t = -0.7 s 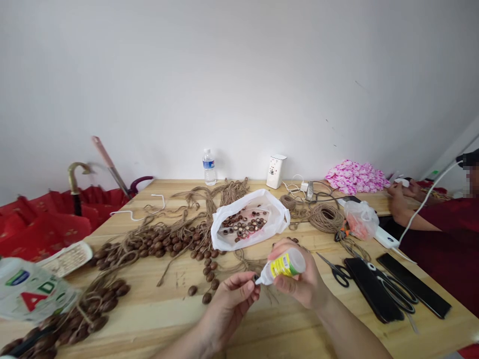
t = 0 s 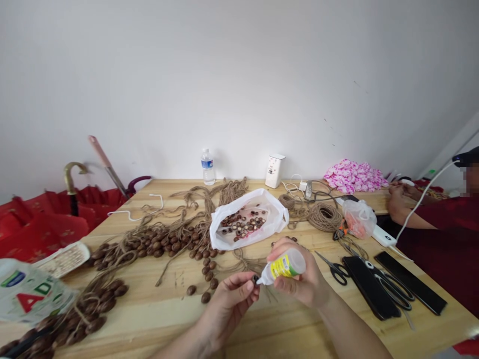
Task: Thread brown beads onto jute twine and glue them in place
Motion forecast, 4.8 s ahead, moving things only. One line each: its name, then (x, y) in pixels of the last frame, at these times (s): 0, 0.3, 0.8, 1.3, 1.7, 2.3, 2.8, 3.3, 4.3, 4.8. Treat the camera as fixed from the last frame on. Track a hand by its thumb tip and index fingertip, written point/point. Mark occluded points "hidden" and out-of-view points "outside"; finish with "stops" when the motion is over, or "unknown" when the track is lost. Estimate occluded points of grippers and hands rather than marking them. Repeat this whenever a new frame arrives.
white glue bottle with yellow label: (283, 266) (282, 268) (284, 268) (290, 259) (298, 243) (293, 244) (282, 253) (281, 254) (303, 229) (330, 256)
small dark brown bead cap: (255, 280) (255, 279) (255, 278) (255, 280) (255, 281) (257, 279) (252, 275) (253, 275) (255, 278) (244, 282)
left hand: (254, 284)/(255, 276) (253, 283)/(254, 275) (253, 283)/(255, 274) (252, 284)/(256, 273) (253, 285)/(258, 274) (255, 281)/(259, 277) (250, 276)/(256, 269) (249, 278)/(254, 269) (252, 280)/(258, 274) (241, 280)/(245, 280)
right hand: (276, 286)/(271, 263) (275, 286)/(270, 263) (276, 286)/(271, 263) (283, 271)/(279, 252) (301, 243)/(291, 233) (299, 243)/(286, 233) (278, 259)/(274, 245) (276, 261)/(274, 248) (316, 220)/(303, 220) (327, 255)/(329, 255)

